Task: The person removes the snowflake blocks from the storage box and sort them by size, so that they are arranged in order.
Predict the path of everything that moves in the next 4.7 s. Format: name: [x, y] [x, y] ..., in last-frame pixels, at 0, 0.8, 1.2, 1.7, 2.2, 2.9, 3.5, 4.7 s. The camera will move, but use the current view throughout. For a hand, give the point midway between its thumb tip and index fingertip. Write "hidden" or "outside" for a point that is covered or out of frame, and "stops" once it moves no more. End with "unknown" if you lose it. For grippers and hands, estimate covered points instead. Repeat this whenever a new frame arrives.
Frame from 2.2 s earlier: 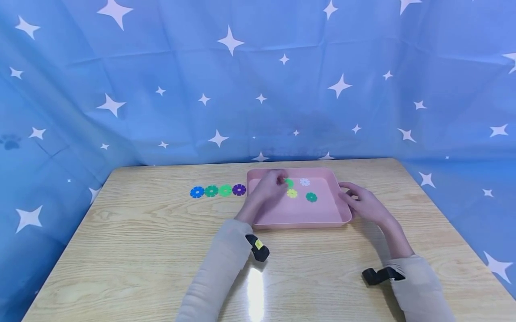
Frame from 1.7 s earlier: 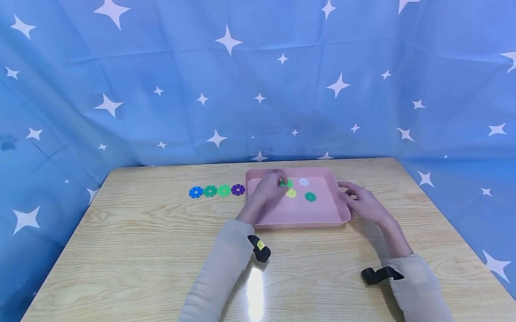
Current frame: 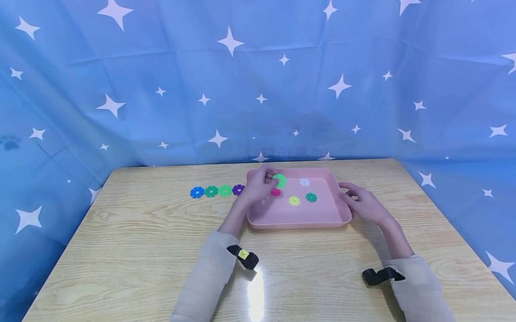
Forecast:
light green snowflake block: [280, 181] [248, 178] [228, 179] [206, 181] [185, 186] [181, 191] [184, 192] hidden
left hand: [284, 177] [253, 174] [233, 175] [209, 177] [189, 183] [184, 189] [186, 189] [220, 178]

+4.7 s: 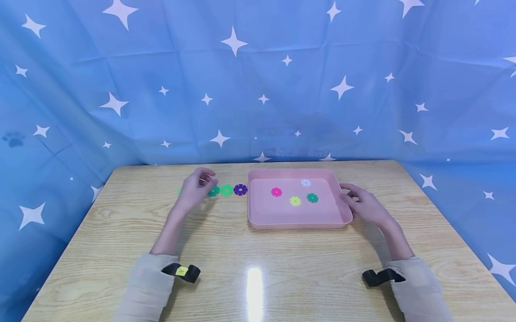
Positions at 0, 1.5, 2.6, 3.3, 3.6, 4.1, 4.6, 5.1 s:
pink snowflake block: [277, 191] [277, 191] [279, 197] [273, 186] [256, 183] [226, 182] [197, 184] [173, 191]
left hand: [221, 178] [286, 186] [288, 198] [279, 184] [263, 180] [233, 180] [203, 183] [179, 187]

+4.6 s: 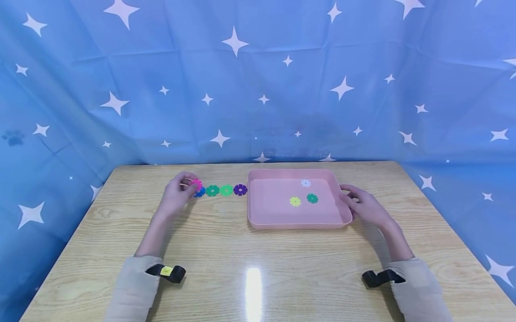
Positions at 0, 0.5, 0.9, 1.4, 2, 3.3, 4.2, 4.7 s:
pink snowflake block: [197, 184] [173, 190] stops
left hand: [203, 183] [179, 187] [176, 189] [176, 190] [175, 189] [232, 185] [288, 193] [303, 196]

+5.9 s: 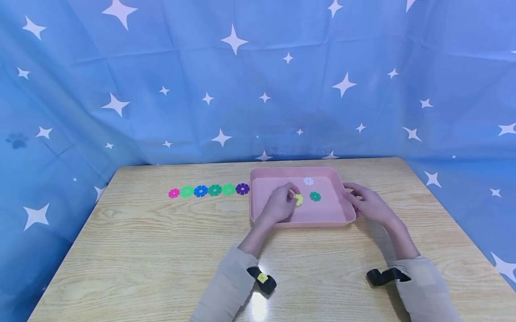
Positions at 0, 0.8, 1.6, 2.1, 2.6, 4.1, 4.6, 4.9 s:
yellow snowflake block: [298, 199] [280, 188] [241, 182] [211, 184] [184, 188] [162, 194] stops
left hand: [304, 197] [286, 185] [246, 179] [217, 180] [188, 185] [165, 191] [175, 183] [192, 181]

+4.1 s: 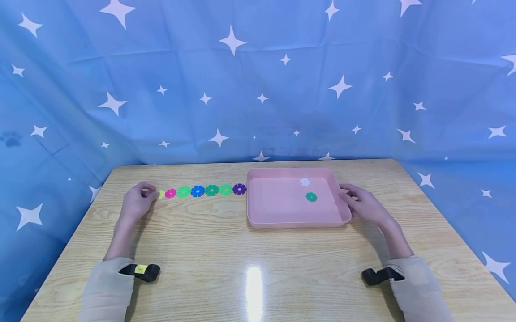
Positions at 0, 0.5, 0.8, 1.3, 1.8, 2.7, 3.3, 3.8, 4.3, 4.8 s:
left hand: [162, 191] [172, 183] [189, 181] [220, 181] [254, 183] [301, 195] [313, 195] [317, 195] [317, 198] [314, 194]

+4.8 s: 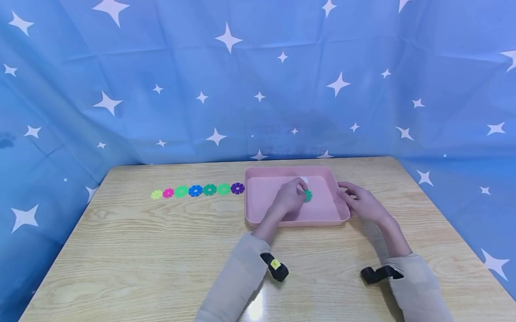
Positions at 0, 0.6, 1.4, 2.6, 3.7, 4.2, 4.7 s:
dark green snowflake block: [307, 195] [293, 185] [254, 178] [167, 185] [146, 194] [146, 195] hidden
left hand: [312, 193] [298, 183] [257, 175] [170, 184] [149, 192] [146, 190] [166, 182]

